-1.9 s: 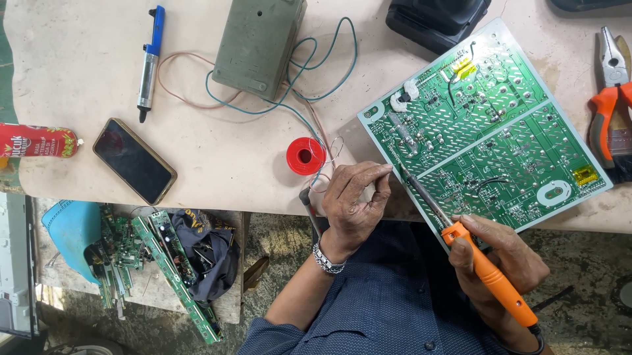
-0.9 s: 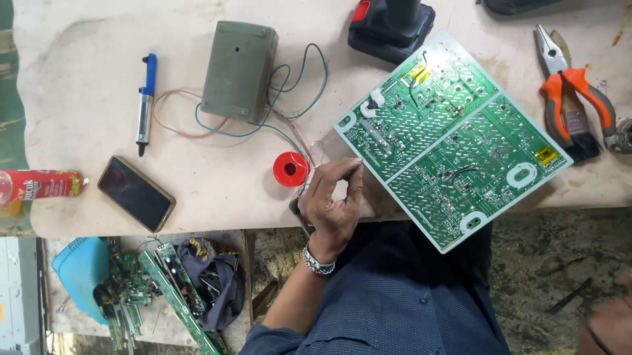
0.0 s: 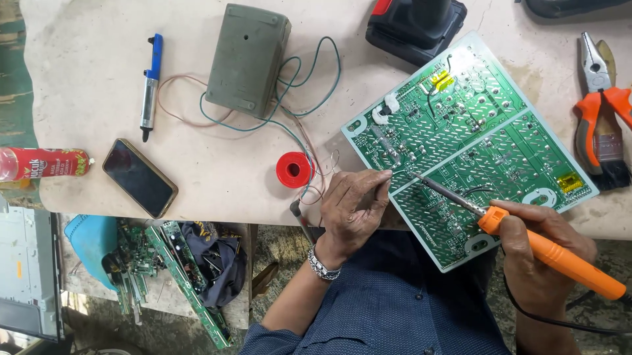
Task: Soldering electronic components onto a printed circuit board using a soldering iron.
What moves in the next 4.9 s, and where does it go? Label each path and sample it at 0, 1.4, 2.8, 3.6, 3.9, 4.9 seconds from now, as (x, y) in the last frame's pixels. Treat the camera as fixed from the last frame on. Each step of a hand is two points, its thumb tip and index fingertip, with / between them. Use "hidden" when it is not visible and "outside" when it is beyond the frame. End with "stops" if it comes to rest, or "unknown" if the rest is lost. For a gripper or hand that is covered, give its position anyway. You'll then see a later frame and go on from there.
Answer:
orange soldering iron: (515, 231) (510, 229) (509, 230) (507, 232) (498, 249) (515, 255)
thin solder wire: (393, 173) (392, 171) (391, 171) (391, 172) (390, 173) (405, 183)
right hand: (508, 213)/(501, 205) (498, 212)/(496, 200) (495, 214)/(497, 201) (480, 238)/(492, 214) (484, 257)/(475, 235) (482, 258)/(493, 241)

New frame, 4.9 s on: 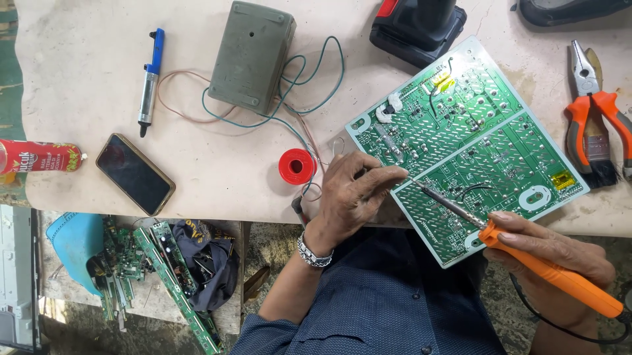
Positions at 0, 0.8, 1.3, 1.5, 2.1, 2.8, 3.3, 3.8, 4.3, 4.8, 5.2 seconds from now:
orange soldering iron: (513, 248) (518, 239) (507, 238) (506, 237) (504, 236) (502, 236) (512, 229) (507, 228) (505, 227) (501, 228) (513, 226)
thin solder wire: (409, 177) (400, 171) (397, 170) (397, 170) (398, 170) (398, 171) (394, 164) (399, 165) (400, 165) (401, 165) (395, 161)
left hand: (398, 176)/(401, 167) (387, 180)/(392, 169) (393, 179)/(392, 167) (393, 179)/(391, 166) (392, 179)/(392, 167) (394, 179)/(393, 167) (390, 173)/(387, 160) (395, 174)/(397, 161) (396, 174)/(397, 161) (396, 174)/(397, 161) (391, 169)/(389, 157)
right hand: (481, 252)/(493, 234) (515, 226)/(513, 209) (508, 225)/(502, 210) (507, 224)/(499, 211) (501, 219)/(497, 208) (502, 221)/(496, 209) (517, 222)/(509, 205) (508, 212)/(502, 202) (504, 212)/(499, 201) (500, 214)/(497, 204) (515, 214)/(510, 200)

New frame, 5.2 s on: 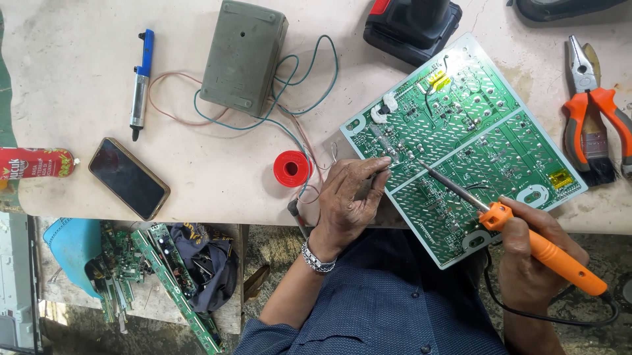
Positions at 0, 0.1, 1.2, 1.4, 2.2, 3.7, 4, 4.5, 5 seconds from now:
orange soldering iron: (512, 228) (508, 228) (497, 226) (498, 226) (510, 224) (611, 193) (603, 185) (605, 236) (579, 238)
large green circuit board: (462, 150) (462, 150) (462, 150) (462, 150) (462, 150) (468, 182) (467, 185) (472, 184) (475, 182)
left hand: (388, 172)/(385, 161) (388, 172)/(386, 160) (392, 172)/(390, 159) (390, 171)/(388, 160) (380, 169)/(379, 159) (360, 166)/(360, 153) (356, 174)/(358, 162) (369, 145)/(375, 133) (382, 154)/(378, 140)
right hand: (514, 216)/(509, 202) (512, 215)/(508, 201) (495, 212)/(495, 199) (495, 212)/(496, 199) (509, 212)/(509, 197) (631, 219)/outside (627, 206)/(618, 178) outside/(614, 220) (614, 260)/(589, 224)

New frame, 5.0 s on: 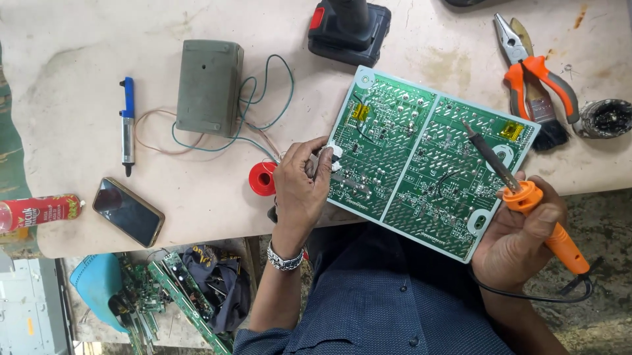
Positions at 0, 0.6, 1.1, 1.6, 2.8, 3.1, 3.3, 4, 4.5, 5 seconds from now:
orange soldering iron: (525, 199) (553, 202) (523, 172) (563, 105) (500, 206) (477, 218) (475, 218) (461, 222) (451, 219) (451, 219)
large green circuit board: (425, 163) (421, 149) (414, 139) (433, 134) (446, 119) (446, 114) stops
left hand: (330, 151)/(327, 139) (322, 123)/(314, 92) (315, 114)/(313, 106) (334, 187)/(318, 171) (345, 189)/(343, 180) (353, 191)/(345, 176) (335, 190)/(334, 181) (345, 178)/(338, 167) (349, 176)/(341, 164) (350, 176)/(342, 164)
right hand: (552, 213)/(537, 184) (579, 225)/(562, 188) (538, 179)/(540, 159) (582, 121)/(564, 110) (505, 203)/(506, 179) (477, 211)/(476, 190) (476, 208)/(472, 190) (463, 212)/(452, 194) (452, 206)/(441, 192) (448, 204)/(441, 191)

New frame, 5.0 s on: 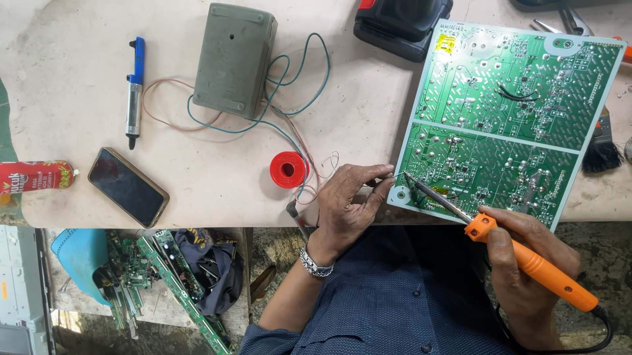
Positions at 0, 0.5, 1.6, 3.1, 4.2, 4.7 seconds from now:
orange soldering iron: (499, 241) (500, 241) (503, 243) (495, 248) (532, 238) (512, 247)
left hand: (392, 182)/(387, 169) (394, 182)/(389, 169) (390, 187)/(392, 176) (392, 186)/(392, 175) (399, 183)/(398, 176) (394, 180)/(393, 175)
right hand: (498, 224)/(489, 209) (500, 224)/(489, 210) (506, 228)/(492, 213) (502, 238)/(484, 222) (528, 232)/(534, 207) (508, 232)/(499, 213)

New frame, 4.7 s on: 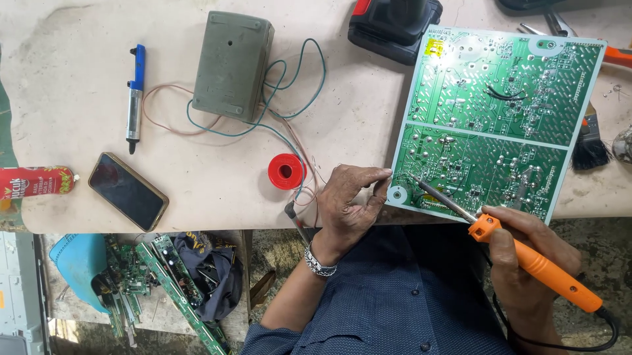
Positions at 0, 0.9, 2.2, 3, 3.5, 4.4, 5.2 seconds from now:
thin solder wire: (393, 175) (396, 175) (401, 175) (404, 174) (401, 173) (406, 176) (406, 175)
left hand: (388, 178)/(387, 172) (390, 179)/(389, 174) (395, 180)/(395, 173) stops

